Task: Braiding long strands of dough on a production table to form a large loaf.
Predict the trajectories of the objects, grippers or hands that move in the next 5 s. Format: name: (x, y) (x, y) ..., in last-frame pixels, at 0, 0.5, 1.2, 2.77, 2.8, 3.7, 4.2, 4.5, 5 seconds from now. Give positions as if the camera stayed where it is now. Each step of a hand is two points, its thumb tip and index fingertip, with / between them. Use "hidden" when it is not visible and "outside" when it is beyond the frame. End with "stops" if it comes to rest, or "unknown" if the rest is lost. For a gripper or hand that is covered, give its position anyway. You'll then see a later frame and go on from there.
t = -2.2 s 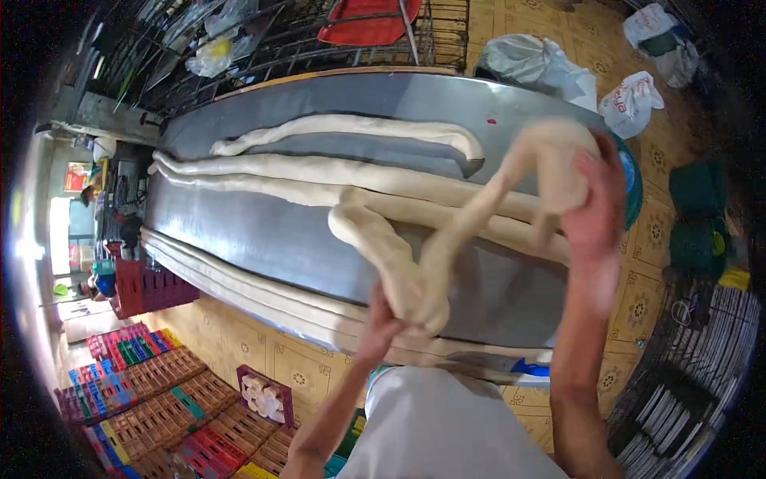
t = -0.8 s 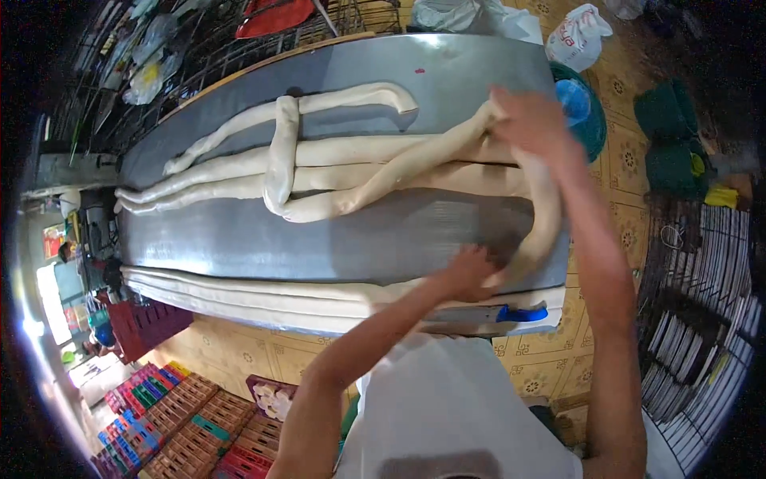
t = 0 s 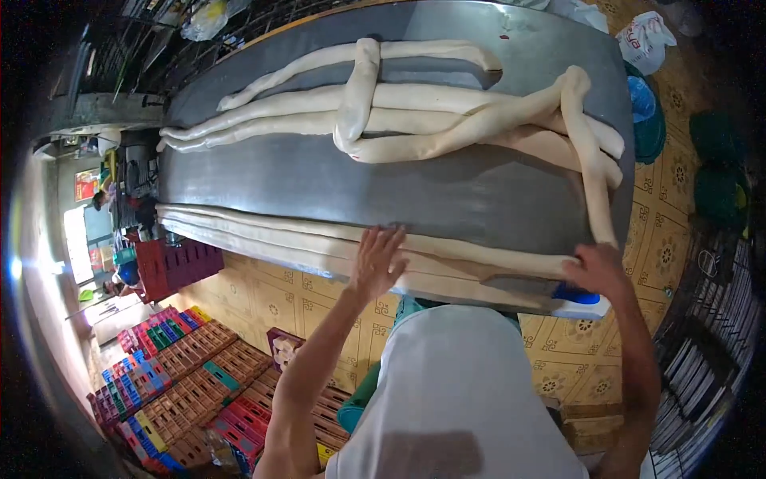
long dough strand: (461, 251) (441, 239) (449, 238) (463, 246) (457, 244) (469, 243) (468, 244) (456, 240) (437, 242)
left hand: (404, 263)/(402, 236) (422, 247)/(420, 213) (370, 227)/(365, 195) (448, 259)/(446, 227) (448, 252)/(446, 221) (437, 256)/(439, 233) (514, 260)/(515, 229) (523, 258)/(518, 223) (507, 269)/(510, 237)
right hand: (564, 269)/(574, 259) (457, 240)/(462, 213) (384, 236)/(389, 208) (489, 263)/(501, 234) (480, 260)/(489, 229) (557, 259)/(566, 231) (570, 271)/(579, 242) (545, 254)/(555, 224) (526, 263)/(533, 228)

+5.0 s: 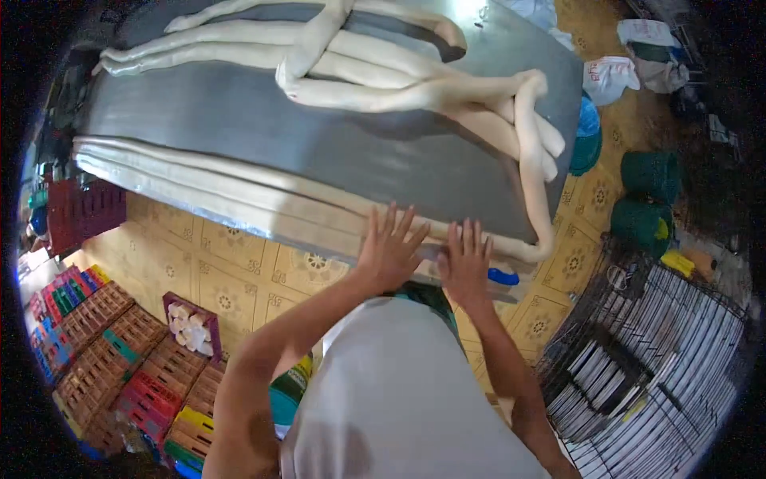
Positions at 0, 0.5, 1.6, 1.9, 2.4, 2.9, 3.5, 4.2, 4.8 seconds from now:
long dough strand: (353, 204) (411, 219) (394, 213) (405, 211) (386, 211) (413, 219) (402, 211) (394, 208) (428, 220)
left hand: (423, 241)/(431, 210) (396, 228)/(398, 198) (471, 257)/(472, 223) (474, 237)/(475, 204) (437, 239)/(447, 209) (463, 253)/(467, 223) (463, 248)/(466, 218) (432, 232)/(434, 200) (466, 252)/(472, 229)
right hand: (444, 238)/(456, 204) (501, 250)/(513, 229) (501, 255)/(514, 227) (500, 239)/(513, 215) (460, 238)/(473, 211) (481, 255)/(490, 228) (512, 259)/(522, 235) (459, 242)/(475, 216) (507, 265)/(516, 247)

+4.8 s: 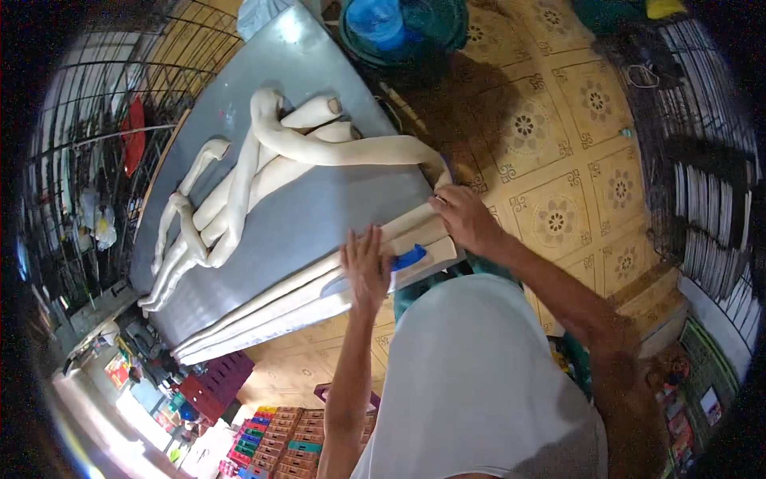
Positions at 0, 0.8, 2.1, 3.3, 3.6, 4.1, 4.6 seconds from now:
long dough strand: (311, 272) (285, 287) (322, 266) (315, 268) (303, 274) (295, 279) (287, 284)
left hand: (390, 247)/(380, 224) (343, 267)/(325, 242) (402, 220)/(397, 203) (406, 221)/(398, 201) (398, 225)/(391, 208) (375, 242)/(368, 225) (352, 257)/(344, 243)
right hand: (433, 226)/(423, 205) (378, 242)/(367, 217) (428, 209)/(419, 195) (396, 178)/(377, 151) (381, 184)/(363, 155) (360, 204)/(350, 176) (340, 220)/(332, 194)

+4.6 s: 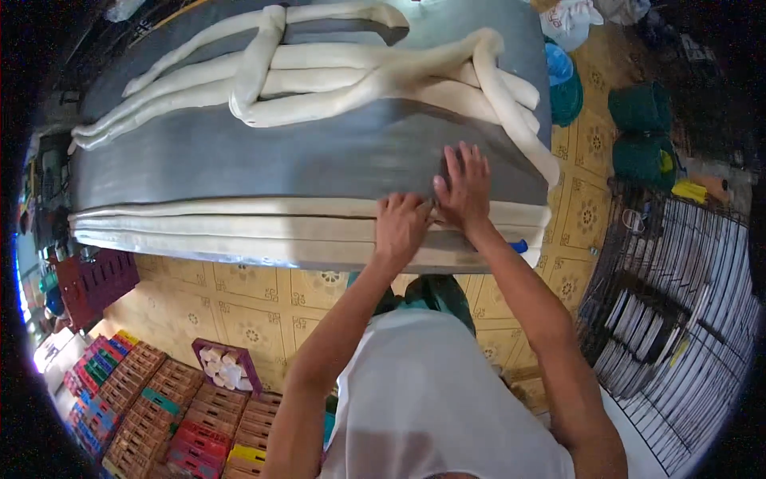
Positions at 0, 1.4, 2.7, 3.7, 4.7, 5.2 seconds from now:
long dough strand: (317, 206) (247, 205) (227, 205) (217, 204) (186, 205) (156, 205)
left hand: (430, 221)/(430, 202) (309, 217)/(310, 196) (220, 214)/(222, 196) (171, 215)/(172, 200) (142, 212)/(139, 198) (131, 213)/(131, 200)
right hand: (441, 179)/(451, 152) (331, 172)/(347, 143) (240, 172)/(251, 146) (179, 178)/(185, 150) (144, 184)/(147, 162) (138, 188)/(139, 165)

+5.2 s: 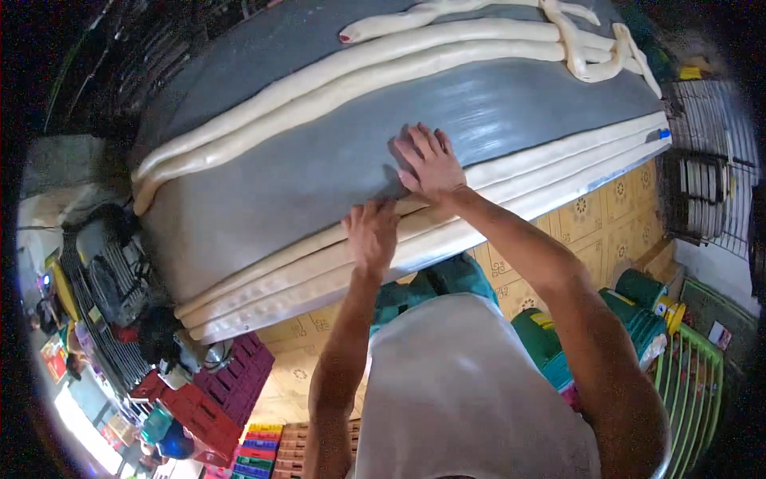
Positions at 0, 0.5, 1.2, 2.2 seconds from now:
long dough strand: (497, 169) (483, 174) (420, 198) (414, 200)
left hand: (389, 220)/(387, 200) (356, 236)/(352, 218) (321, 249)/(317, 235) (261, 276)/(254, 259)
right hand: (398, 176)/(395, 143) (361, 185)/(364, 150) (319, 208)/(313, 177) (253, 239)/(249, 209)

